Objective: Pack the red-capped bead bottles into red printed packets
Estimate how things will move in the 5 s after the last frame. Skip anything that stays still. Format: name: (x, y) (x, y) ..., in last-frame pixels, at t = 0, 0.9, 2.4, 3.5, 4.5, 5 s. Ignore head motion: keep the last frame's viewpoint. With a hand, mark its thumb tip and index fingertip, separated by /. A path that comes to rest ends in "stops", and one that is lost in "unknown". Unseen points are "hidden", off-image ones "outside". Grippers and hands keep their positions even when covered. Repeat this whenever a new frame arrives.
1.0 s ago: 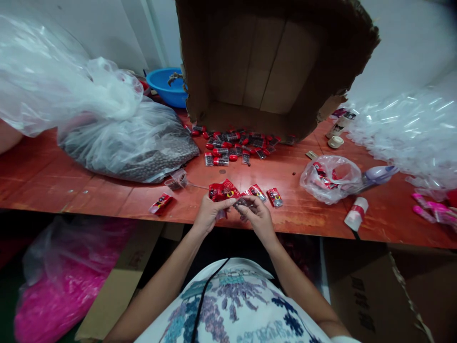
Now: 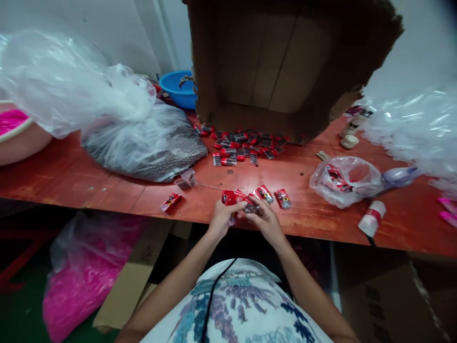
stack of red printed packets: (228, 198) (240, 195) (200, 215) (207, 198) (211, 190) (216, 193)
red-capped bead bottle: hidden hidden (176, 186) hidden (231, 193) (237, 195)
left hand: (246, 203)/(241, 201) (253, 197)/(245, 196) (210, 209)/(211, 208) (218, 194)/(215, 193) (220, 186)/(218, 186) (220, 187)/(220, 185)
right hand: (250, 214)/(251, 197) (293, 170)/(289, 169) (181, 173)/(173, 174) (225, 192)/(222, 196) (232, 201)/(230, 193) (239, 202)/(237, 194)

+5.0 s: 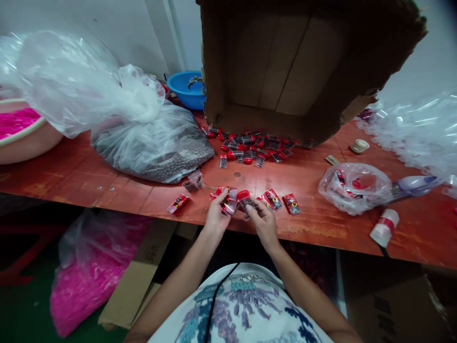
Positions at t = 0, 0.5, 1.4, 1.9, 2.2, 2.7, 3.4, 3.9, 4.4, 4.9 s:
stack of red printed packets: (224, 197) (226, 198) (225, 193) (233, 197) (234, 199) (237, 208) (264, 212) (312, 233) (243, 203) (238, 201)
red-capped bead bottle: (246, 200) (247, 201) (247, 204) (252, 204) (252, 207) (253, 209) (282, 219) hidden hidden hidden
filled red printed packet: (291, 204) (291, 204) (291, 204) (291, 204) (291, 204) (291, 204) (303, 214) hidden hidden hidden
filled red printed packet: (273, 198) (273, 198) (273, 198) (273, 198) (273, 198) (273, 198) (285, 208) hidden hidden hidden
filled red printed packet: (264, 201) (264, 201) (264, 201) (264, 201) (264, 201) (264, 201) (281, 217) hidden hidden hidden
left hand: (228, 191)/(228, 189) (232, 191)/(232, 192) (245, 202)/(240, 199) (251, 207)/(247, 201) (250, 206)/(248, 200) (252, 215)/(249, 209) (270, 223)/(265, 204) (327, 246)/(321, 235) (252, 205)/(249, 203) (241, 201)/(238, 197)
right hand: (248, 207)/(245, 198) (249, 207)/(247, 198) (251, 211)/(249, 202) (254, 212)/(253, 203) (255, 215)/(253, 200) (256, 217)/(255, 208) (280, 228)/(284, 210) (361, 267)/(355, 258) (260, 201)/(252, 196) (246, 147)/(250, 137)

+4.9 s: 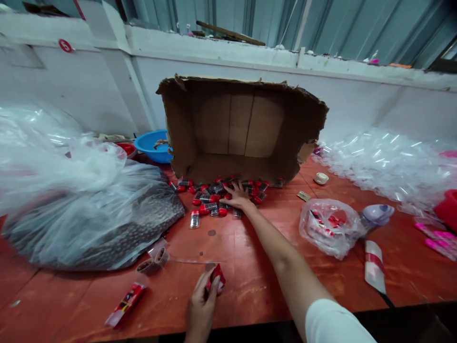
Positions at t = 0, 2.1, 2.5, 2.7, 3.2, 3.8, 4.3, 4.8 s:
stack of red printed packets: (216, 278) (222, 276) (218, 285) (215, 291) (184, 326) (180, 312) (160, 311) (158, 290)
bunch of red-capped bead bottles: (228, 201) (246, 244) stops
red-capped bead bottle: hidden (257, 190) (263, 202) stops
left hand: (220, 279)/(217, 271) (230, 276)/(228, 274) unknown
right hand: (221, 200)/(225, 188) (258, 195)/(254, 187) (260, 200)/(255, 195) (252, 224)/(249, 218) (232, 261)/(229, 253) (230, 257)/(226, 252) (230, 213)/(227, 210) (224, 206)/(224, 201)

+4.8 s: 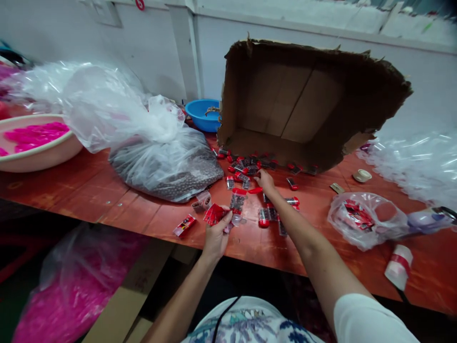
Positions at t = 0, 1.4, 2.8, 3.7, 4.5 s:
stack of red printed packets: (216, 215) (216, 211) (247, 245) (248, 240) (246, 237)
red-capped bead bottle: (237, 200) (237, 200) (273, 241) (292, 250) (271, 242)
left hand: (232, 214)/(226, 210) (233, 210)/(227, 206) (261, 251)/(259, 246) (258, 241)/(255, 238) (257, 244)/(252, 239)

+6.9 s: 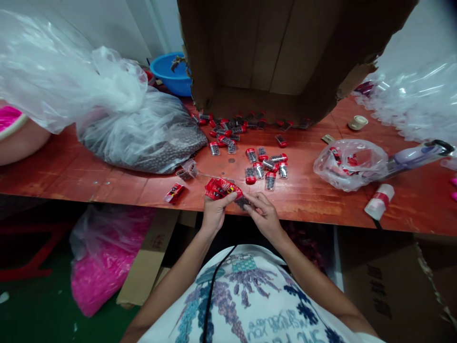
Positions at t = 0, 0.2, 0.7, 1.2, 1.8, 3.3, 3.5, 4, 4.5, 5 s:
stack of red printed packets: (216, 190) (215, 190) (215, 189) (219, 190) (226, 191) (234, 195) (231, 194) (231, 193) (230, 190) (228, 190)
red-capped bead bottle: (239, 198) (240, 199) (242, 199) (243, 199) (248, 199) (303, 193) stops
red-capped bead bottle: (270, 181) (270, 181) (270, 181) (270, 181) (270, 181) (270, 181) (270, 181) (269, 180) (256, 194) (254, 195)
left hand: (237, 194)/(230, 187) (237, 194)/(230, 188) (235, 192)/(227, 186) (241, 196)/(234, 186) (246, 200)/(241, 189) (247, 197)/(243, 195) (246, 197)/(242, 195) (235, 188)/(233, 185) stops
right hand: (247, 207)/(242, 193) (248, 207)/(242, 193) (251, 208)/(245, 192) (251, 207)/(248, 190) (253, 206)/(252, 194) (256, 199)/(252, 190) (248, 202)/(249, 187) (266, 185)/(270, 174) (255, 202)/(256, 188) (254, 202)/(257, 187)

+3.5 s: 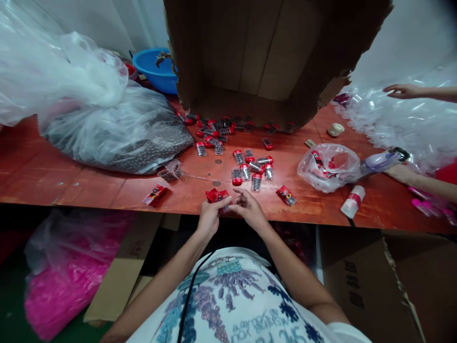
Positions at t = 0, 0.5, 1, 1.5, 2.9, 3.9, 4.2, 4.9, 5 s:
stack of red printed packets: (216, 196) (216, 195) (215, 192) (213, 192) (220, 190) (224, 190) (228, 190) (225, 189) (224, 190)
red-capped bead bottle: (256, 182) (255, 182) (241, 196) (239, 197) (244, 201) (245, 202) (244, 200) (247, 194) (247, 194)
left hand: (231, 199)/(227, 197) (221, 190)/(219, 187) (220, 187)/(218, 184) (220, 187)/(218, 185) (238, 198)/(233, 192) (243, 199)/(236, 193) (246, 201)/(240, 194) (241, 193)/(238, 189) (241, 193)/(237, 190)
right hand: (233, 204)/(234, 189) (251, 187)/(256, 177) (240, 204)/(242, 190) (239, 204)/(242, 189) (239, 209)/(241, 195) (240, 212)/(247, 195) (243, 210)/(246, 193) (249, 205)/(250, 193) (248, 207)/(250, 194)

